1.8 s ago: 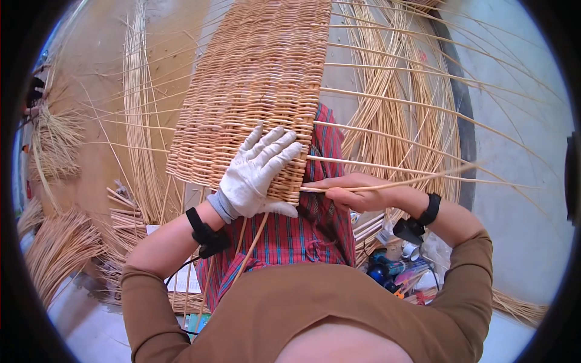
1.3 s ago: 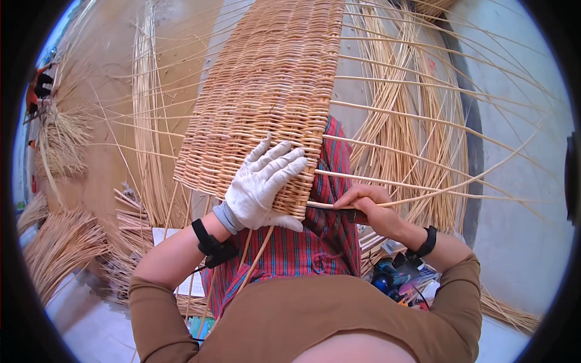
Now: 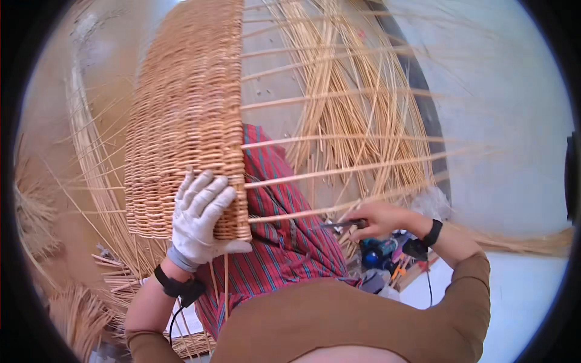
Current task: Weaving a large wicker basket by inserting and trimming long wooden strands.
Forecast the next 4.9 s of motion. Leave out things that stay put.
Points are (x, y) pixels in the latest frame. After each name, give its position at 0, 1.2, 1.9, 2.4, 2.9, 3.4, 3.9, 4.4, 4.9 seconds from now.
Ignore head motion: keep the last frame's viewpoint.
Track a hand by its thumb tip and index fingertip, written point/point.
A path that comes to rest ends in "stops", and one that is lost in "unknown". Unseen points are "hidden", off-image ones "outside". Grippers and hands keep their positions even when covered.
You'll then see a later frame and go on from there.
woven wicker panel with long spokes: (189, 123) (203, 86) (229, 78) (247, 76) (252, 83) (239, 85) (235, 100) (237, 100) (176, 131)
wooden-handled knife: (348, 223) hidden hidden (301, 262) (301, 262) (301, 262) (301, 262) (301, 262) (270, 268)
bunch of long wicker strands: (318, 100) (334, 76) (354, 91) (393, 142) (408, 152) (405, 152) (404, 96) stops
long wicker spoke: (363, 203) (403, 234) (369, 194) (328, 124) (331, 103) (329, 120) (319, 140) (345, 149) (397, 193)
left hand: (251, 251)/(232, 192) (238, 274)/(219, 211) (237, 253)/(206, 193) (230, 261)/(199, 191) (228, 259)/(198, 188) (221, 259)/(196, 193) (222, 259)/(197, 190) (235, 259)/(206, 190) (241, 266)/(213, 206)
right hand: (351, 242)/(344, 228) (292, 146)/(301, 148) (319, 159)/(325, 160) (336, 198)/(338, 201) (354, 195)/(356, 199) (344, 198)/(353, 195) (323, 206)/(320, 206) (350, 206)/(359, 203) (279, 283)/(262, 271)

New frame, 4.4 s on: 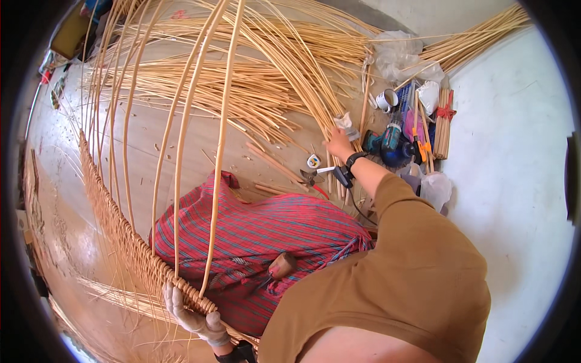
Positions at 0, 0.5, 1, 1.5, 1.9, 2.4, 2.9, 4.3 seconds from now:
woven wicker panel with long spokes: (123, 240) (127, 288) (127, 292) (116, 262) (111, 250) (107, 246) (106, 250) (129, 275)
wooden-handled knife: (281, 268) (271, 284) (294, 260) (183, 218) (141, 221) (78, 187) (44, 166) (99, 311)
long wicker spoke: (221, 145) (238, 175) (238, 187) (255, 201) (251, 188) hidden hidden hidden
left hand: (217, 315)/(173, 288) (230, 313)/(179, 297) (234, 303)/(191, 286) (248, 291)/(223, 274) (248, 287)/(224, 271) (244, 288)/(225, 273) (240, 288)/(224, 273) (243, 297)/(218, 280)
right hand: (324, 137)/(330, 126) (284, 292)/(263, 295) (304, 277)/(282, 272) (203, 240)/(179, 223) (150, 242)/(137, 226) (85, 203)/(82, 187) (54, 174)/(54, 166) (91, 308)/(91, 301)

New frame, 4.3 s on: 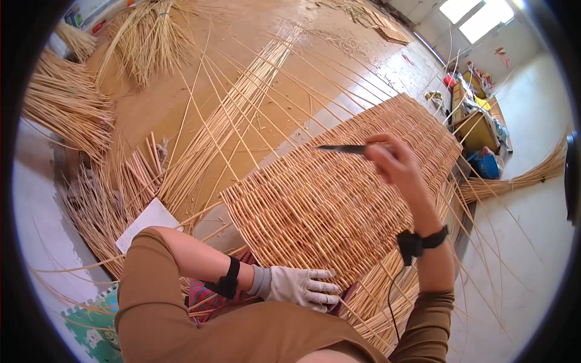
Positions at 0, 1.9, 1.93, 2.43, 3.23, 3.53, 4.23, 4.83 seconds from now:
woven wicker panel with long spokes: (340, 195) hidden hidden (353, 187) (365, 189) (352, 204) (359, 227) (530, 210)
wooden-handled knife: (359, 150) (400, 122) (403, 131) (417, 124) (406, 239) (425, 242) (406, 257) (519, 254)
right hand: (371, 149)/(366, 143) (402, 119)/(408, 117) (401, 124)/(407, 124) (423, 127)/(415, 137) (405, 258)/(411, 242) (412, 253)/(418, 250) (400, 263)/(400, 263) (505, 257)/(512, 247)

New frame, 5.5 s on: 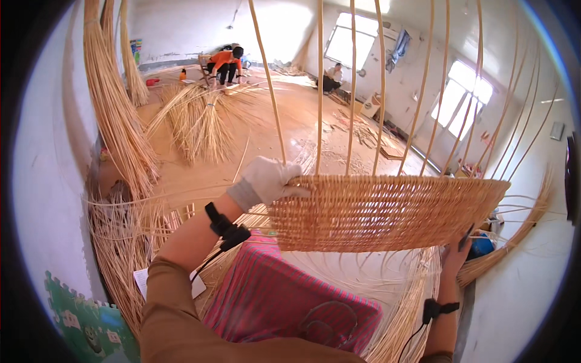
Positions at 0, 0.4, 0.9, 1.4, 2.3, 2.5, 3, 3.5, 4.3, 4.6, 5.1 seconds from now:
woven wicker panel with long spokes: (386, 213) (375, 248) (353, 253) (358, 255) (347, 265) (327, 265) (340, 268) stops
wooden-handled knife: (465, 239) (482, 261) (483, 264) (466, 285) (433, 290) (428, 296) (281, 330) (284, 244) (266, 266) (285, 242) (280, 244)
left hand: (308, 197)/(291, 176) (279, 240)/(271, 215) (255, 205)/(259, 196) (277, 184)/(273, 178) (249, 196)/(247, 195) (253, 198)/(252, 198) (260, 206)/(265, 202) (280, 183)/(289, 168) (312, 227)/(317, 220) (301, 192)/(298, 184) (323, 228)/(327, 225)
right hand: (454, 236)/(462, 233) (480, 250)/(481, 253) (479, 264)/(480, 265) (461, 275)/(456, 279) (425, 277)/(426, 280) (423, 287)/(421, 288) (274, 328)/(270, 331) (288, 244)/(274, 252) (270, 242)/(264, 252) (288, 237)/(277, 247) (284, 230)/(276, 239)

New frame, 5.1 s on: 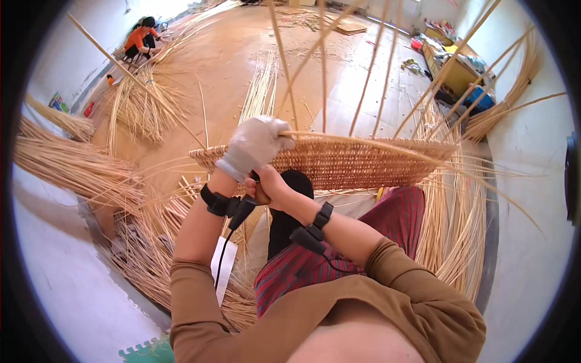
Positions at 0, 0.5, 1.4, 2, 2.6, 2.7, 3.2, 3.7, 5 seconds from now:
woven wicker panel with long spokes: (331, 163) (349, 169) (344, 161) stops
wooden-handled knife: (256, 177) (416, 223) hidden hidden hidden hidden hidden hidden hidden
white work glove with gray cuff: hidden hidden (400, 320) (432, 263) (360, 229) (347, 228) (338, 216) (342, 227) (302, 175)
left hand: (285, 141)/(287, 135) (243, 168)/(235, 164) (217, 162)/(206, 144) (371, 252)/(381, 244) (347, 234)/(351, 231) (338, 230)/(344, 225) (351, 237)/(345, 236) (367, 265)/(363, 261) (308, 213)/(309, 206)
right hand: (252, 161)/(249, 175) (409, 219)/(402, 223) (396, 325)/(397, 326) (432, 270)/(434, 267) (371, 222)/(376, 205) (349, 241)/(350, 225) (336, 235)/(324, 218) (312, 225)/(314, 230) (270, 180)/(258, 164)

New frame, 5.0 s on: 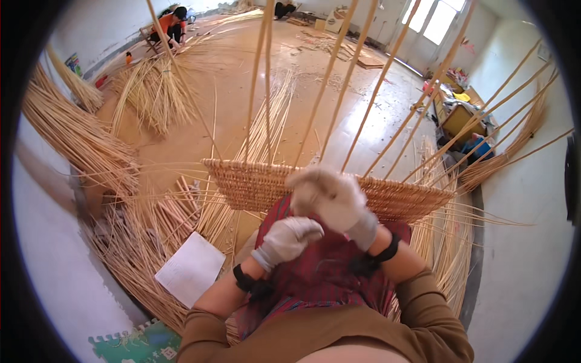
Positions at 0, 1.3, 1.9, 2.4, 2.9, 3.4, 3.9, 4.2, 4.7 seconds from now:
woven wicker panel with long spokes: (327, 191) (323, 194) (325, 194) (330, 194) (331, 191) (328, 191) (337, 194) (335, 193) (341, 193)
white work glove with gray cuff: (331, 201) (380, 214) (373, 215) (350, 251) (334, 143) (393, 188) (383, 217) (381, 215) (358, 160)
left hand: (320, 237)/(320, 231) (264, 181)/(271, 155) (293, 181)/(290, 172) (291, 178)/(286, 169) (287, 177)/(293, 164) (293, 183)/(293, 167) (309, 179)/(296, 164) (316, 182)/(303, 170) (313, 177)/(313, 155)
right hand: (300, 201)/(290, 182) (373, 187)/(372, 187) (362, 185)/(363, 187) (334, 234)/(334, 237) (310, 119)/(310, 113) (350, 190)/(351, 174) (368, 189)/(372, 190) (369, 187)/(373, 190) (331, 138)/(337, 133)

